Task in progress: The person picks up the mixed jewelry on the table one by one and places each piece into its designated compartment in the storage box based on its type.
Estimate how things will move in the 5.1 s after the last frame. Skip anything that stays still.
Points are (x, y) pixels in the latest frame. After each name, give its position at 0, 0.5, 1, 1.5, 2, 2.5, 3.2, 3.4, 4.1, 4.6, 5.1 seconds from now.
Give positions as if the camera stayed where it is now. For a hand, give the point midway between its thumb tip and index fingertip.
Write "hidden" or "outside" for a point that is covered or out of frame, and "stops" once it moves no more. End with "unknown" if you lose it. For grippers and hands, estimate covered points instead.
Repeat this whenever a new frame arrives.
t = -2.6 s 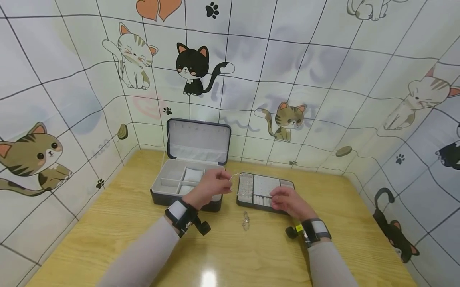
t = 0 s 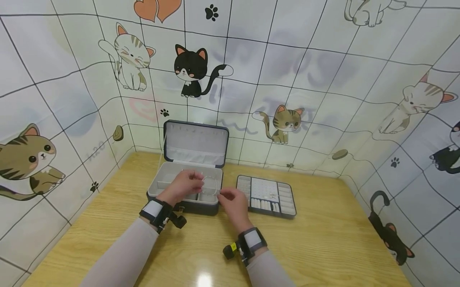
thin silver bangle: (210, 187) (210, 188) (211, 191) (212, 192) (213, 194) (213, 194) (212, 196) stops
left hand: (206, 181) (207, 184) (209, 186) (211, 189) stops

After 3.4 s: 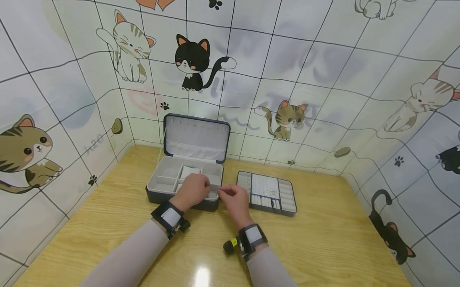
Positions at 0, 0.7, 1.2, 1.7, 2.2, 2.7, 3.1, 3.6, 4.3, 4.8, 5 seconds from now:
thin silver chain necklace: hidden hidden hidden hidden hidden (243, 221) (243, 221) (242, 219) (242, 216) (244, 205) (243, 204)
left hand: (212, 188) (211, 185) (211, 186) (211, 186) (213, 185) (215, 183) (219, 184) (217, 183) (220, 185) (224, 188) (230, 193)
right hand: (221, 190) (221, 190) (221, 190) (221, 190) (223, 190) (237, 196) (246, 212) (247, 212) (247, 208) (248, 200) (248, 199)

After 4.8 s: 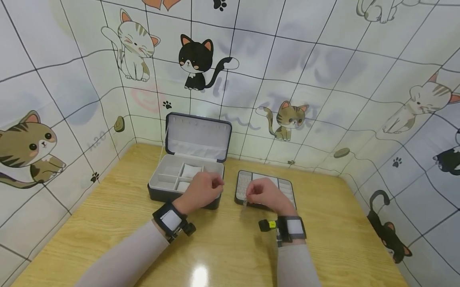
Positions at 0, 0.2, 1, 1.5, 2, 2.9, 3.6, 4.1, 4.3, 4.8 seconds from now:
thin silver chain necklace: (245, 203) (244, 203) (241, 204) (240, 205) (236, 201) (230, 198) (230, 200) (234, 199) (234, 200) (238, 198)
left hand: (226, 187) (232, 192) (242, 205) (242, 206) (236, 197) (235, 190) (233, 188) (233, 194) stops
right hand: (249, 198) (250, 198) (246, 199) (246, 199) (245, 200) (232, 201) (236, 196) (242, 189) (243, 188) (246, 186)

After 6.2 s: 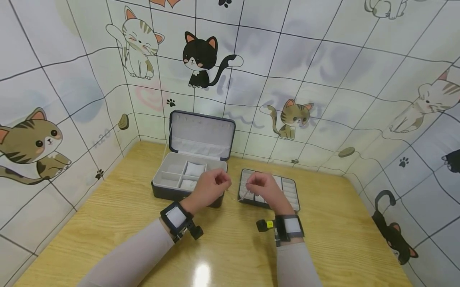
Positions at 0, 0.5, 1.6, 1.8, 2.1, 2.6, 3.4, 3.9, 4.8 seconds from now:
thin silver chain necklace: (239, 198) (232, 199) (227, 195) (226, 195) (227, 192) (219, 187) (214, 185) (212, 184) (206, 167)
left hand: (233, 183) (232, 180) (231, 180) (231, 180) (231, 179) (224, 172) (219, 170) (217, 170) (211, 152)
right hand: (249, 187) (240, 199) (229, 198) (231, 195) (235, 184) (237, 159) (229, 155) (227, 159) (227, 160)

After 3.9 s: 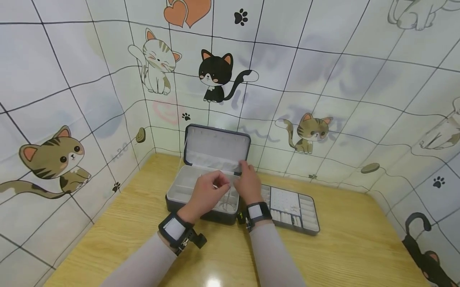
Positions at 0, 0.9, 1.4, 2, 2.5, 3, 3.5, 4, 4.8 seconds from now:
thin silver chain necklace: (226, 199) (220, 182) (229, 168) (237, 154) (238, 151) stops
left hand: (231, 185) (226, 165) (233, 154) (240, 141) (239, 139) (239, 139) (237, 139) (229, 145) (223, 164)

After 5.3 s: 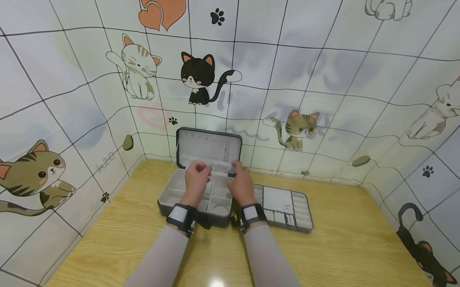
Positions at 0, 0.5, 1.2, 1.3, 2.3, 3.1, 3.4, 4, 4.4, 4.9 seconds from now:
left hand: (211, 167) (212, 168) (217, 170) (220, 171) (250, 191) (264, 206) (263, 207) (257, 201) stops
right hand: (235, 172) (235, 171) (235, 172) (237, 173) (272, 186) (309, 193) (311, 198) (307, 211) (306, 211) (309, 205)

